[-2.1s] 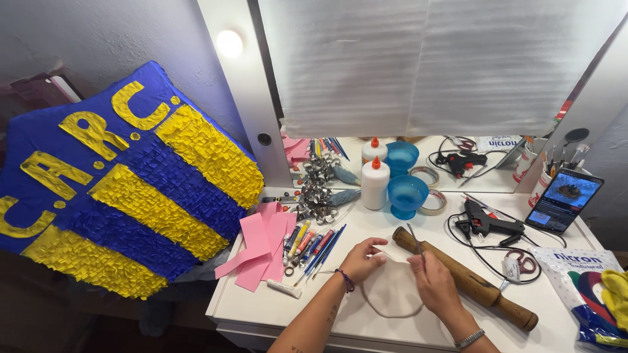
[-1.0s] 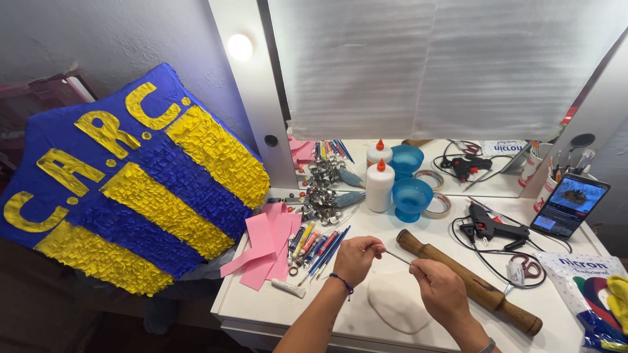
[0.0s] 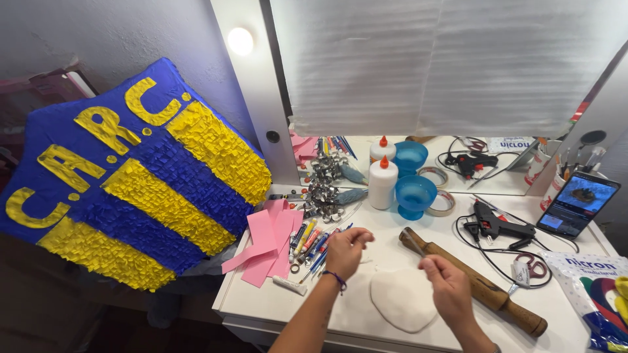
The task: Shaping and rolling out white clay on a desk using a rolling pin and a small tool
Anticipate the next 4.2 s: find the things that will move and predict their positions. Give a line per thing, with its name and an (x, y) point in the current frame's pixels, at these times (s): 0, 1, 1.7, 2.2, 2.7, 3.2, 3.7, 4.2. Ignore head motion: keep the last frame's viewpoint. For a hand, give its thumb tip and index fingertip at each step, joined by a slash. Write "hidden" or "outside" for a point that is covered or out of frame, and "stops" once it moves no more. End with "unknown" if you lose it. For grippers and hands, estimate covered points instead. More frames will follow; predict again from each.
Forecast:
flat white clay slab: (402, 299) (402, 299) (402, 299) (402, 299) (410, 301) (397, 279) (393, 297) (395, 297)
thin metal craft knife: (413, 242) (440, 264) (431, 273) (434, 272) (443, 274) (445, 262) (422, 266) (392, 263)
thin white clay strip: (364, 262) (357, 253) (357, 250) (352, 255) (346, 261) stops
left hand: (369, 235)/(373, 237) (344, 255)/(347, 259) (357, 254)/(346, 258) (380, 253)/(381, 252) (417, 281)/(408, 266) (390, 260)/(390, 253) (372, 282)/(361, 270) (370, 287)/(357, 267)
right hand: (425, 260)/(419, 271) (453, 279)/(447, 287) (446, 285)/(443, 285) (443, 284)/(441, 290) (458, 288)/(456, 297) (462, 278)/(456, 274) (433, 274)/(431, 271) (407, 263)/(400, 262)

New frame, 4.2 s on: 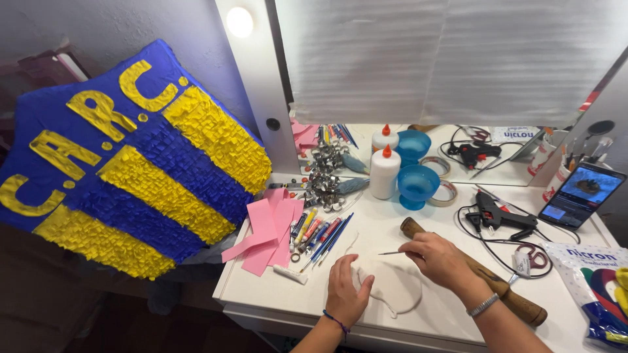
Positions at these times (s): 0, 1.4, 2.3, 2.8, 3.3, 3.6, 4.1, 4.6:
thin metal craft knife: (391, 253) (374, 255) (371, 258) (371, 257) (379, 253) stops
left hand: (369, 276)/(357, 256) (376, 293)/(375, 284) (377, 297)/(377, 282) (381, 299)/(378, 278) stops
right hand: (407, 253)/(400, 252) (388, 248)/(381, 253) (387, 249)/(378, 256) (385, 249)/(379, 255) (392, 247)/(387, 250) stops

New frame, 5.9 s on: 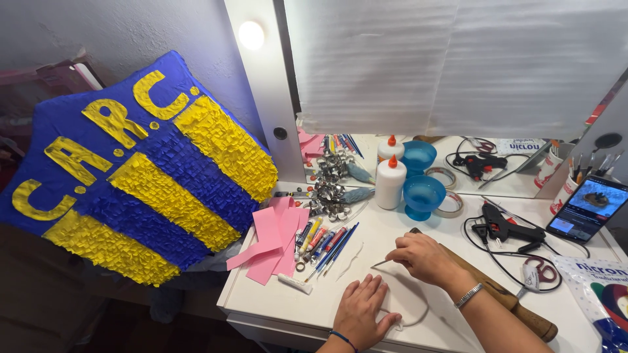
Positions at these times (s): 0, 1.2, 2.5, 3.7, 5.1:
thin metal craft knife: (381, 264) (392, 259) (412, 265) (430, 273) (456, 274)
left hand: (399, 316)/(386, 285) (405, 320)/(392, 283) (425, 314)/(406, 274) (425, 313)/(406, 273) (414, 273)/(409, 258)
right hand: (395, 257)/(387, 261) (412, 254)/(403, 259) (429, 264)/(422, 268) (448, 272)/(444, 278) (475, 284)/(475, 286)

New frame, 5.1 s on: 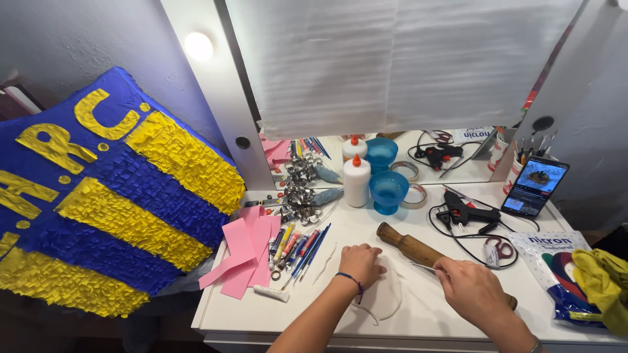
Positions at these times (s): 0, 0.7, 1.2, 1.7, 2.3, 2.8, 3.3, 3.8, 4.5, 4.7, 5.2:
flat white clay slab: (382, 292) (376, 278) (399, 264) (399, 263) (377, 272) (371, 288) (374, 284) stops
thin metal craft knife: (423, 266) (422, 251) (443, 235) (441, 224) (423, 232) (403, 251) (388, 257) (379, 255) (377, 254) (379, 255) (384, 260)
tapered white clay scrap: hidden (367, 240) (324, 260) (336, 252) (328, 260) stops
left hand: (386, 269)/(380, 255) (372, 243)/(369, 240) (322, 237)/(323, 236) (335, 257)/(330, 253) (367, 265)/(362, 262) (363, 284)/(349, 264) (397, 309)/(375, 272) (395, 295)/(372, 267) stops
right hand: (440, 273)/(441, 274) (393, 273)/(417, 269) (414, 257)/(434, 257) (414, 251)/(435, 245) (404, 261)/(419, 253) (415, 249)/(418, 262) (409, 256)/(401, 256) (402, 258)/(391, 257) (398, 255)/(390, 259) (400, 254)/(394, 260) (406, 263)/(402, 271)

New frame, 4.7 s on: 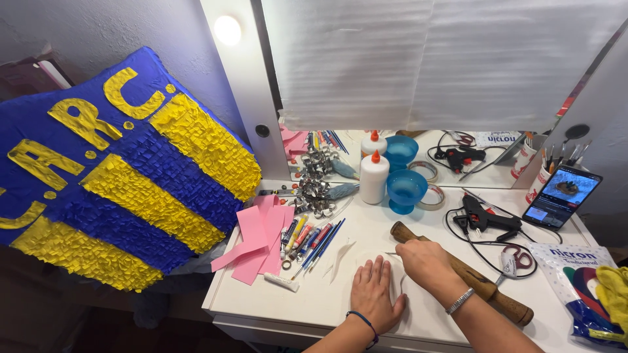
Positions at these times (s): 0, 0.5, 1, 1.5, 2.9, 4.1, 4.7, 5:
thin metal craft knife: (391, 253) (397, 258) (402, 265) (406, 276) (435, 244) (399, 255) (416, 254) (427, 260)
small white clay trimming: hidden hidden hidden hidden (379, 226) hidden (351, 251) (350, 251)
left hand: (405, 296)/(387, 261) (406, 295)/(386, 261) (405, 295)/(392, 262) (405, 295)/(392, 261) (379, 210)/(375, 215) (384, 242)/(386, 247) (356, 260)/(339, 252) (338, 253)/(337, 257)
right hand: (413, 254)/(407, 260) (420, 263)/(415, 271) (424, 269)/(419, 278) (425, 284)/(418, 287) (451, 260)/(442, 247) (413, 262)/(402, 255) (434, 268)/(424, 262) (444, 271)/(433, 265)

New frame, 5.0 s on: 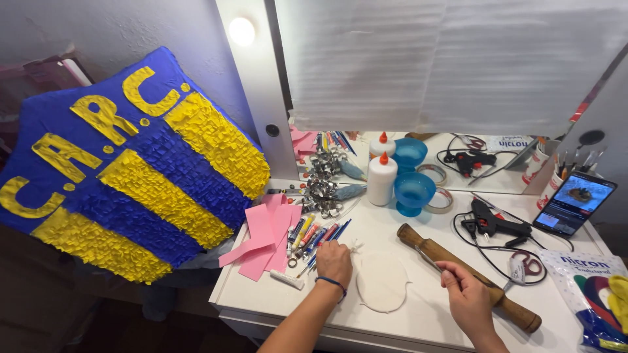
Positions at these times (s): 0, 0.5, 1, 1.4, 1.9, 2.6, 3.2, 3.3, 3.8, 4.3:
flat white clay slab: (383, 281) (383, 281) (383, 281) (389, 284) (388, 301) (390, 285) (392, 288) stops
thin metal craft knife: (431, 261) (423, 281) (422, 278) (419, 275) hidden hidden hidden hidden hidden hidden
left hand: (343, 252)/(342, 256) (323, 253)/(331, 254) (374, 252)/(385, 241) (388, 265)/(390, 250) (395, 274)/(392, 240) (389, 257)/(391, 251) (391, 255)/(388, 255) (391, 266)/(390, 261) stops
right hand: (447, 273)/(437, 266) (435, 294)/(430, 287) (434, 294)/(431, 279) (436, 289)/(430, 280) (396, 271)/(392, 253) (415, 271)/(408, 257) (404, 272)/(406, 253) (403, 274)/(403, 257) stops

